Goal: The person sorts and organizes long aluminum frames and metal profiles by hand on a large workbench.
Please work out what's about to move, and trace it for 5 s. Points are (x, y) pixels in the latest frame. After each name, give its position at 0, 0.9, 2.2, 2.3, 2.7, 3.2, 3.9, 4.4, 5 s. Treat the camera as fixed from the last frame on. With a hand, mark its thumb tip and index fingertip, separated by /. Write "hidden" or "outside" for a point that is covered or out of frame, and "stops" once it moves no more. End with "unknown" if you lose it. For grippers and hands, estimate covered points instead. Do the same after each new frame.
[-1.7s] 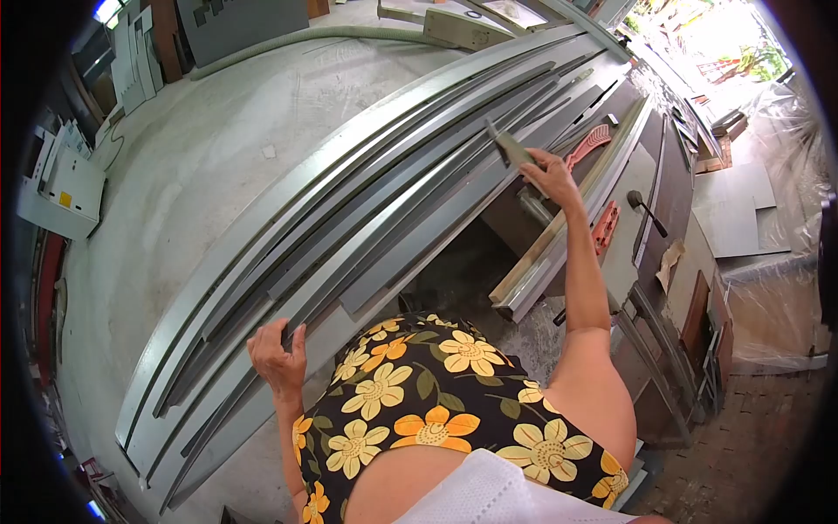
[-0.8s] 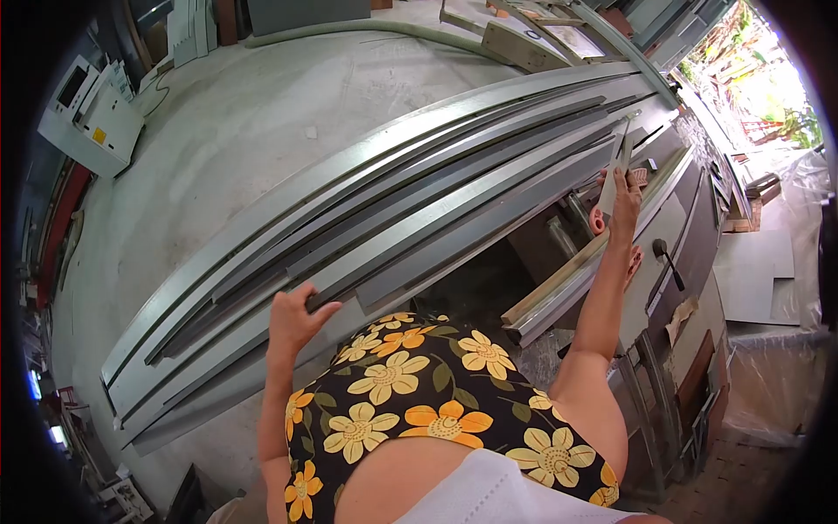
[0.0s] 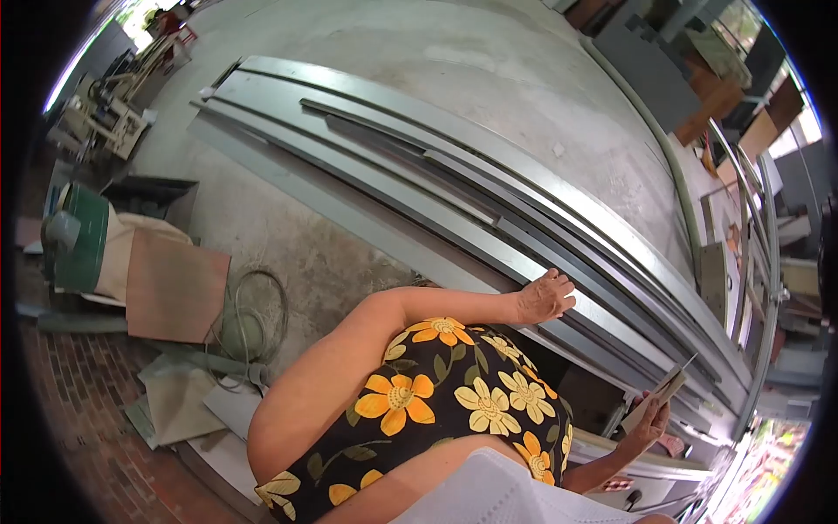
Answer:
try square with wooden handle: (659, 397) (587, 296) (324, 124) (319, 127) (314, 143) (321, 144) (323, 134) (331, 113) (450, 170)
long thin dark gray strip: (452, 246) (388, 193) (343, 157) (343, 157) (343, 157) (343, 157) (356, 175) (379, 163) (421, 194)
left hand: (559, 314)/(564, 302) (484, 275)/(487, 253) (213, 203)/(208, 196) (210, 187)/(205, 180) (204, 147)/(201, 143) (196, 116)/(191, 107) (211, 109)/(210, 96) (203, 102)/(199, 93) (234, 124)/(229, 113)
right hand: (657, 402)/(662, 391) (570, 314)/(571, 308) (318, 145)/(323, 142) (316, 147)/(323, 141) (313, 164)/(316, 143) (314, 164)/(324, 145) (315, 151)/(325, 140) (323, 133)/(333, 119) (434, 193)/(456, 180)

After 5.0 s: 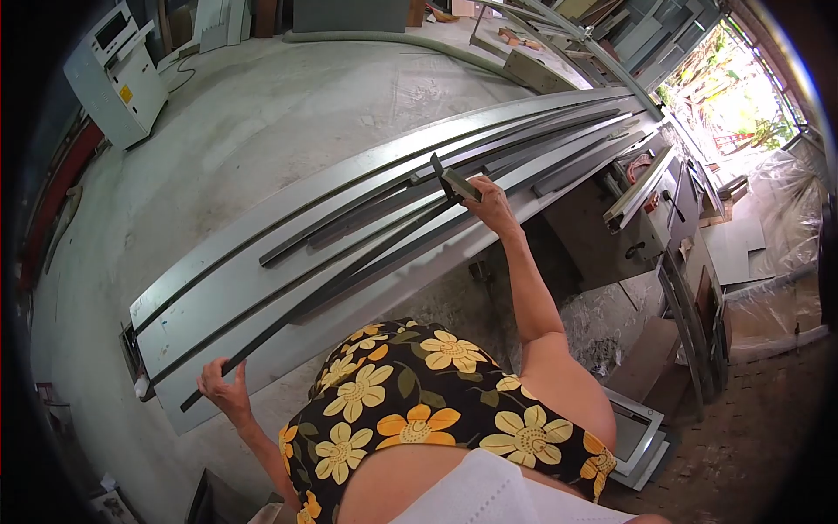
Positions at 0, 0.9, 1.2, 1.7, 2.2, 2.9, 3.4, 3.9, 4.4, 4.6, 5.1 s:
try square with wooden handle: (457, 183) (474, 162) (482, 165) (482, 164) (487, 161) (499, 177) (512, 183) (477, 205) (421, 242) (425, 240) (397, 251)
long thin dark gray strip: (399, 236) (407, 221) (416, 222) (422, 219) (421, 216) (438, 230) (449, 237) (435, 248) (414, 264) (418, 262) (410, 265)
left hand: (239, 365)/(225, 363) (259, 334)/(245, 334) (270, 329)/(255, 328) (276, 327)/(261, 325) (272, 318)/(258, 315) (285, 324)/(269, 322) (332, 322)/(315, 320) (356, 293)/(342, 289) (345, 307)/(335, 294) (317, 325)/(306, 313) (284, 344)/(270, 338)
right hand: (466, 202)/(466, 184) (483, 180)/(483, 164) (490, 183)/(490, 168) (490, 181)/(489, 168) (494, 180)/(493, 166) (507, 194)/(506, 180) (515, 200)/(519, 185) (477, 222)/(479, 210) (425, 258)/(422, 243) (427, 258)/(425, 245) (405, 266)/(401, 252)

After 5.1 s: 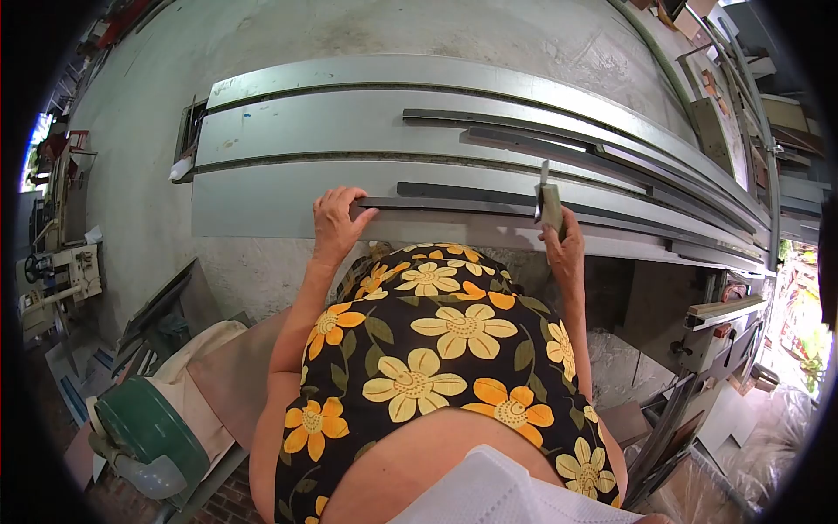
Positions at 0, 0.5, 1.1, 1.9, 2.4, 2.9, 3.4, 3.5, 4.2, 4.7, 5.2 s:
try square with wooden handle: (550, 206) (453, 230) (424, 242) (428, 239) (439, 238) (439, 242) (497, 238) (513, 239) (616, 242) (630, 240) (644, 244)
long thin dark gray strip: (524, 211) (524, 208) (524, 211) (532, 212) (534, 212) (535, 210) (559, 211) (563, 213) (569, 210) (579, 213) (614, 220)
left hand: (373, 212)/(362, 198) (374, 202)/(363, 195) (374, 196)/(367, 200) (379, 208)/(380, 205) (378, 203)/(378, 208) (378, 198)/(379, 204) (377, 190)/(377, 199) (376, 188)/(376, 197) (375, 166)/(376, 178) (372, 175)/(375, 186) (492, 193)/(487, 197)
right hand: (547, 225)/(551, 209) (468, 251)/(470, 229) (434, 266)/(440, 244) (438, 265)/(444, 241) (445, 261)/(453, 239) (446, 265)/(453, 242) (497, 256)/(509, 241) (511, 257)/(522, 244) (609, 252)/(615, 247) (629, 239)/(629, 232) (642, 244)/(639, 233)

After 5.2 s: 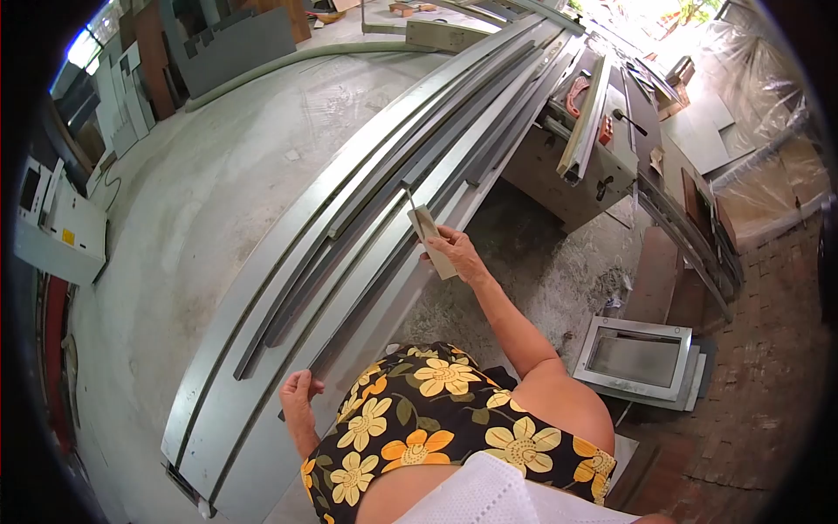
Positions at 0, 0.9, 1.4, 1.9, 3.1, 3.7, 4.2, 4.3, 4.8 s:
try square with wooden handle: (429, 240) (438, 241) (412, 250) (373, 287) (244, 457) (256, 453) stops
long thin dark gray strip: (409, 244) (393, 267) stops
left hand: (305, 372)/(310, 374) (298, 345)/(284, 338) (280, 347)/(256, 340) (298, 364)/(283, 358) outside outside outside outside outside
right hand: (431, 239)/(424, 232) (436, 242)/(430, 239) (407, 252)/(403, 245) (381, 300)/(366, 279) (255, 469)/(227, 459) outside outside outside outside

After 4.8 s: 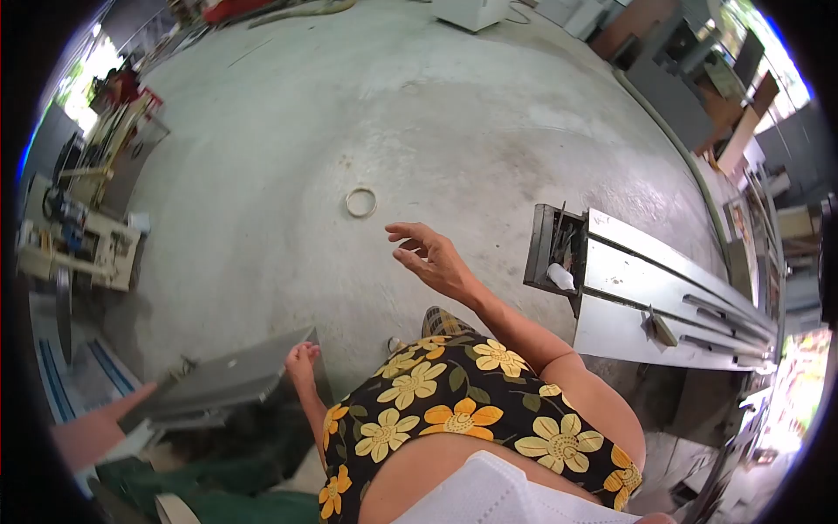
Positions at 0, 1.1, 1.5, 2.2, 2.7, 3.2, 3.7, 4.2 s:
left hand: (303, 345)/(308, 342) (360, 181)/(355, 186) (398, 108)/(393, 111) (509, 118)/(505, 120) (569, 118)/(564, 118) (649, 176)/(645, 177) (653, 186)/(649, 185) (697, 224)/(694, 224)
right hand: (398, 251)/(392, 226) (562, 68)/(561, 67) (583, 68)/(583, 70) (669, 131)/(669, 133) (699, 159)/(698, 162) (721, 216)/(719, 219) (744, 245)/(742, 247) (754, 270)/(752, 273)

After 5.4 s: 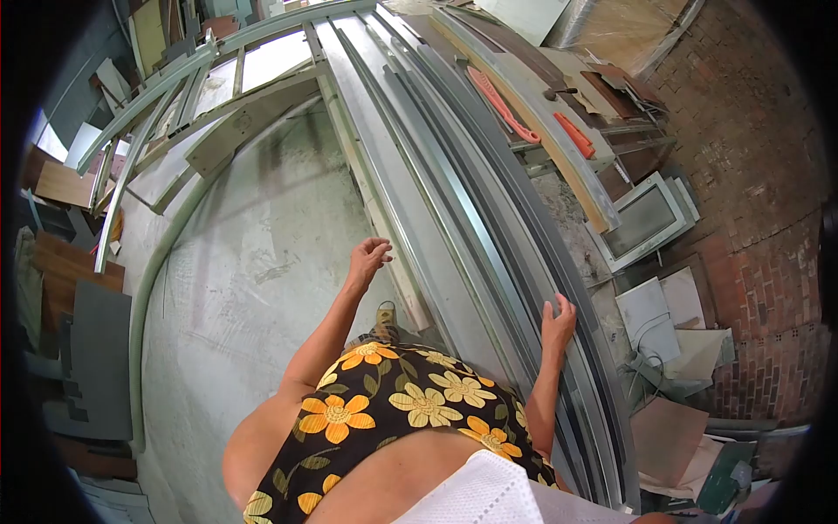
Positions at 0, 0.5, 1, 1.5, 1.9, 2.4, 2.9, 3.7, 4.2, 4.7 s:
long thin dark gray strip: (540, 249) (538, 225) (536, 225) (520, 212) (515, 212) (511, 211) (510, 207) (495, 209) (497, 212) (525, 214)
left hand: (386, 243)/(388, 241) (392, 191)/(396, 191) (412, 180)/(417, 181) (419, 176)/(423, 178) (428, 180)/(431, 180) (442, 189)/(442, 185) (442, 188)/(441, 182) (457, 183)/(455, 156) (453, 184)/(449, 161) (454, 184)/(448, 160)
right hand: (549, 303)/(559, 294) (556, 283)/(569, 274) (551, 286)/(565, 272) (543, 281)/(556, 270) (533, 280)/(550, 269) (529, 278)/(543, 271) (521, 267)/(541, 268) (511, 273)/(530, 274) (518, 270)/(529, 275) (553, 283)/(560, 290)

